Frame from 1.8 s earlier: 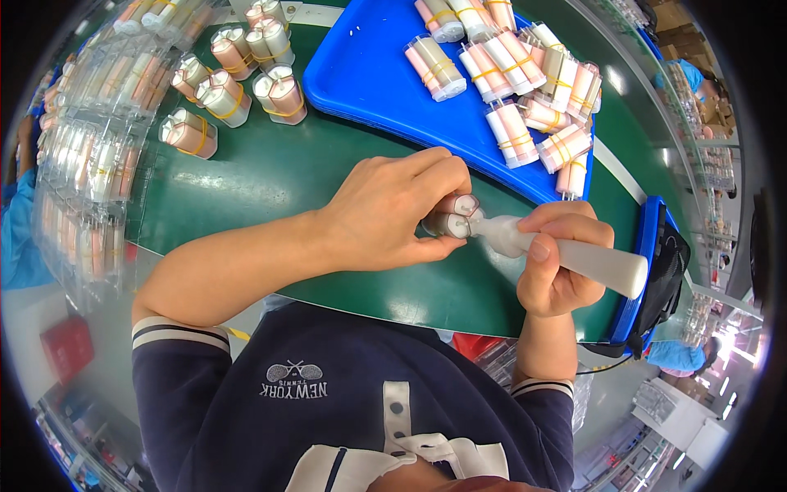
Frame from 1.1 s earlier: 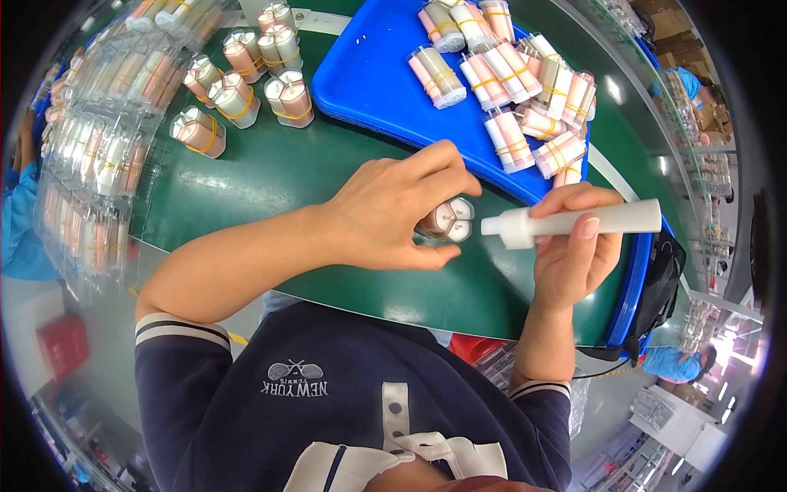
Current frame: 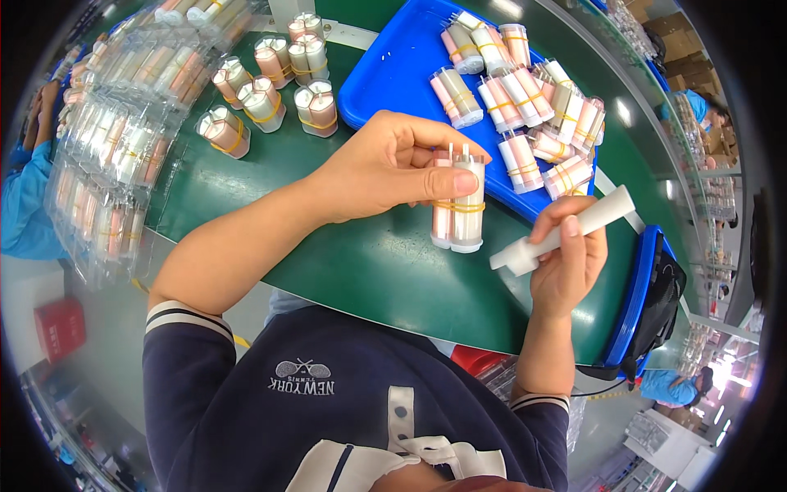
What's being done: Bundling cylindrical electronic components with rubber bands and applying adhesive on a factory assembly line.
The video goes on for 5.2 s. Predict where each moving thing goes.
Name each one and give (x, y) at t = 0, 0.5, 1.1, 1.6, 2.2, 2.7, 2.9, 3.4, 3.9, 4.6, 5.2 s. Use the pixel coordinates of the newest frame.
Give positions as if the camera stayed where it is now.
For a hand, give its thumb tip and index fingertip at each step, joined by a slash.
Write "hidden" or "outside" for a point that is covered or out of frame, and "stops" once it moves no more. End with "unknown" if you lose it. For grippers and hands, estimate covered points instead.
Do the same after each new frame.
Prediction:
white glue bottle: (563, 230) (533, 229) (522, 242) (517, 242) (521, 244) (520, 246) (522, 237) (522, 199) (513, 214) (500, 233) (614, 233)
rubber-banded tube bundle: (457, 200) (452, 206) (487, 207) (482, 209) (488, 206) (509, 179) (470, 53) (42, 167) hidden hidden hidden
left hand: (476, 185)/(486, 165) (464, 224)/(455, 183) (481, 216)/(487, 178) (479, 224)/(478, 185) (489, 211)/(479, 189) (477, 157)/(486, 152) (402, 61)/(415, 14) (34, 180)/(41, 178) unknown
right hand: (572, 218)/(556, 210) (509, 223)/(518, 211) (533, 233)/(495, 179) (512, 230)/(490, 179) (539, 225)/(491, 177) (538, 209)/(504, 173) (532, 205)/(501, 177) (494, 198)/(487, 182) (502, 202)/(497, 193) (496, 210)/(489, 203) (640, 229)/(619, 219)

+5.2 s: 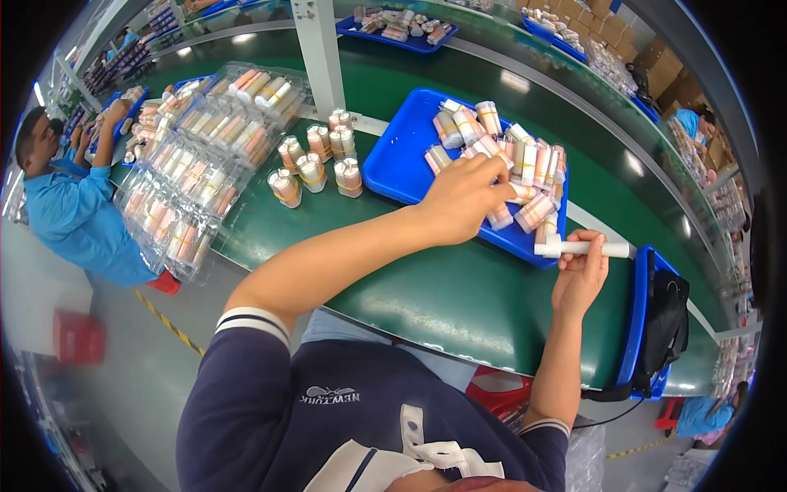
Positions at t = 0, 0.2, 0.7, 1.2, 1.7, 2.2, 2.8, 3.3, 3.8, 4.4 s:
white glue bottle: (582, 248) (582, 252) (589, 246) (527, 247) (516, 256) (506, 254) (517, 251) (508, 255) (523, 259) (505, 255)
rubber-banded tube bundle: (497, 212) (494, 211) (461, 249) (450, 263) (448, 263) (448, 265) stops
left hand: (492, 205)/(508, 198) (493, 201)/(497, 194) (463, 264)/(468, 241) (450, 279)/(460, 249) (451, 273)/(459, 249) (452, 275)/(457, 251) (441, 270)/(462, 233) (445, 276)/(456, 255) (433, 279)/(460, 249) (435, 274)/(449, 256)
right hand: (604, 238)/(584, 236) (603, 240)/(583, 240) (613, 236)/(590, 230) (539, 240)/(527, 235) (512, 256)/(517, 250) (478, 252)/(493, 249) (519, 250)/(522, 237) (487, 251)/(500, 250) (525, 256)/(530, 244) (487, 252)/(498, 249)

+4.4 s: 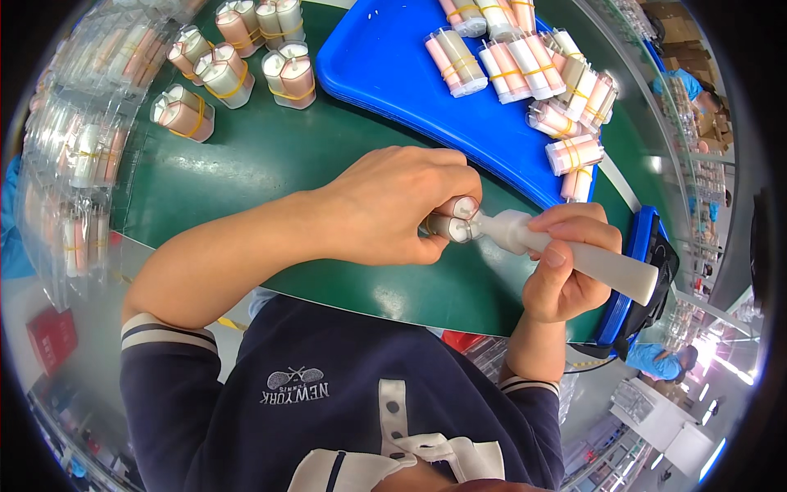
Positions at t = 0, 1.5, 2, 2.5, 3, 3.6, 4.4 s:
white glue bottle: (567, 252) (492, 239) (515, 222) (530, 222) (525, 218) (518, 210) (529, 213)
rubber-banded tube bundle: (455, 219) (475, 183) (487, 183) (495, 202) (311, 165) (228, 132) hidden
left hand: (438, 232)/(460, 207) (486, 138)/(442, 155) (470, 196)/(493, 138) (450, 225)/(492, 237) (269, 200)/(285, 180) (250, 158)/(213, 141) unknown
right hand: (541, 240)/(556, 235) (521, 193)/(467, 211) (519, 205)/(497, 184) (497, 227)/(513, 171) (506, 208)/(505, 177) (511, 192)/(501, 175) (523, 189)/(516, 173)

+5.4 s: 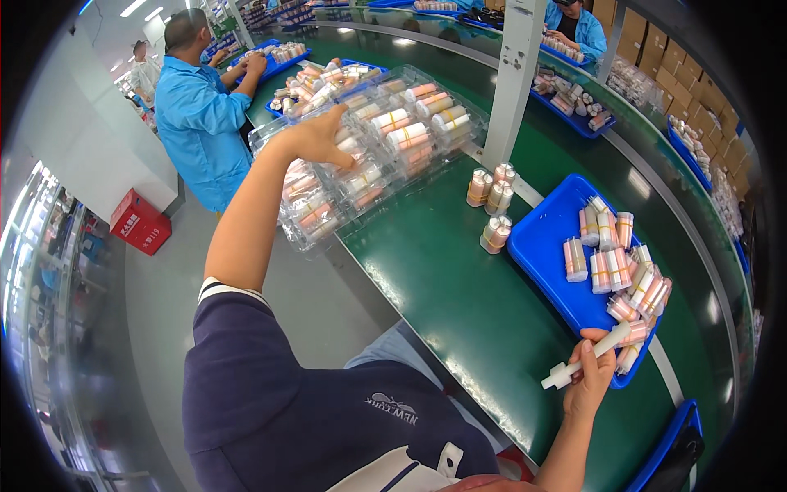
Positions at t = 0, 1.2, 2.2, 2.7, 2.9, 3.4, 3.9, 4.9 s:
white glue bottle: (587, 357) (591, 363) (594, 361) (589, 359) (589, 361) (593, 357) (596, 359) (679, 377)
rubber-banded tube bundle: (478, 187) (486, 198) (325, 94) hidden hidden hidden hidden hidden
rubber-banded tube bundle: (496, 234) (497, 225) (330, 110) hidden hidden hidden hidden hidden
rubber-banded tube bundle: (498, 198) (498, 198) (498, 198) (501, 195) (507, 208) (451, 115) (358, 68) hidden
rubber-banded tube bundle: (504, 176) (504, 176) (504, 176) (499, 176) (511, 189) (443, 94) (332, 86) hidden
left hand: (347, 159)/(342, 104) (505, 244)/(472, 163) (347, 129)/(325, 98) (506, 212)/(496, 161) (508, 228)/(508, 177) (444, 134)/(439, 82) (405, 104)/(377, 86) (550, 309)/(556, 291)
right hand: (588, 338)/(587, 332) (589, 347)/(590, 339) (593, 341)/(594, 335) (587, 341)/(587, 334) (591, 344)/(589, 337) (594, 341)/(593, 335) (594, 343)/(595, 337) (677, 357)/(688, 358)

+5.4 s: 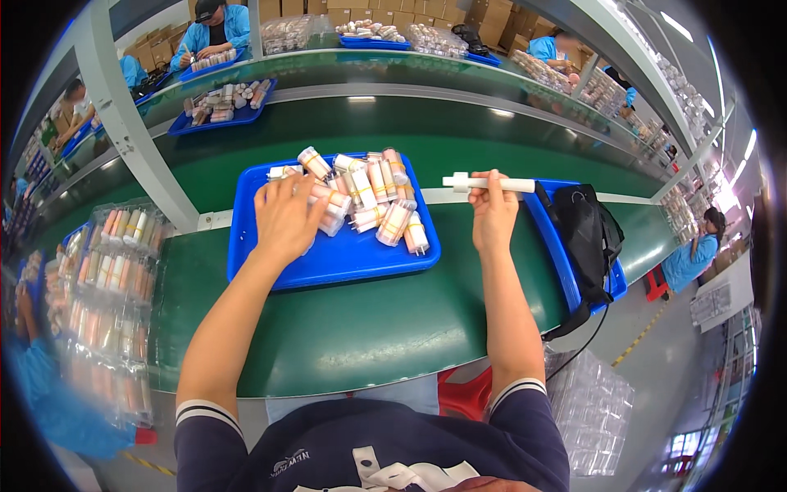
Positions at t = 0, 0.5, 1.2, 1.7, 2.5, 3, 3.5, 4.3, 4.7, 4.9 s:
white glue bottle: (489, 183) (462, 199) (398, 260) (385, 275) (391, 276) (382, 278) (375, 279) (384, 283) stops
rubber-banded tube bundle: (330, 200) (331, 292) (343, 307) (346, 308) (344, 306) (340, 305) (343, 306) (340, 312) stops
left hand: (320, 200)/(306, 175) (342, 307)/(334, 275) (349, 326)/(348, 282) (349, 320)/(349, 291) stops
right hand: (497, 171)/(485, 173) (474, 183)/(457, 187) (397, 255)/(393, 250) (371, 282)/(377, 275) (376, 281)/(384, 273) (366, 287)/(376, 276) (351, 292)/(366, 281) (374, 289)/(382, 281) (355, 298)/(365, 286) (354, 299)/(362, 288)

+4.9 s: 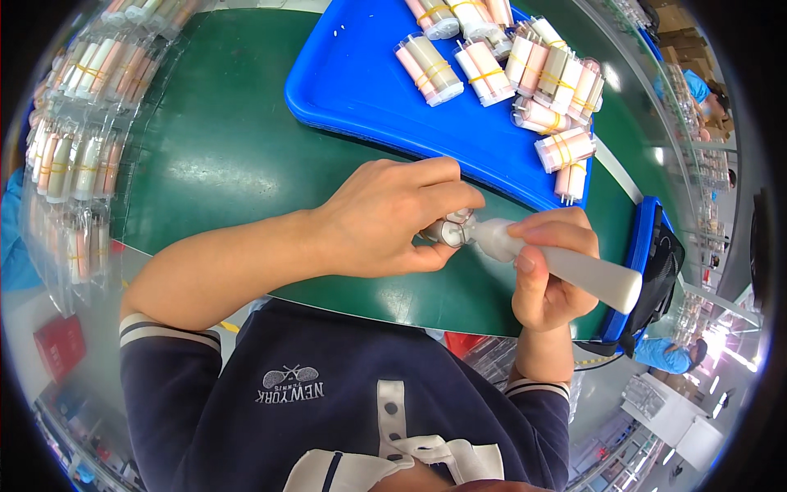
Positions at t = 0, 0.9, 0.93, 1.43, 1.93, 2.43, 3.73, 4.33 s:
white glue bottle: (559, 261) (491, 237) (492, 240) (493, 236) (514, 230) hidden (596, 232) (566, 246)
rubber-banded tube bundle: (450, 226) (476, 188) (476, 188) (390, 61) (371, 75) (365, 77) (243, 42) (243, 42)
rubber-banded tube bundle: (430, 69) (430, 69) (430, 69) (430, 69) (430, 69) (430, 69) (455, 237) (448, 228)
left hand: (444, 239)/(473, 205) (481, 163)/(480, 147) (481, 163)/(479, 150) (411, 77)/(387, 43) (380, 24)/(354, 39) (380, 32)/(314, 49) (438, 245)/(470, 220) (437, 246)/(463, 210)
right hand: (509, 248)/(530, 241) (522, 203)/(469, 197) (523, 204)/(468, 201) (522, 196)/(464, 210) (526, 209)/(486, 205) unknown

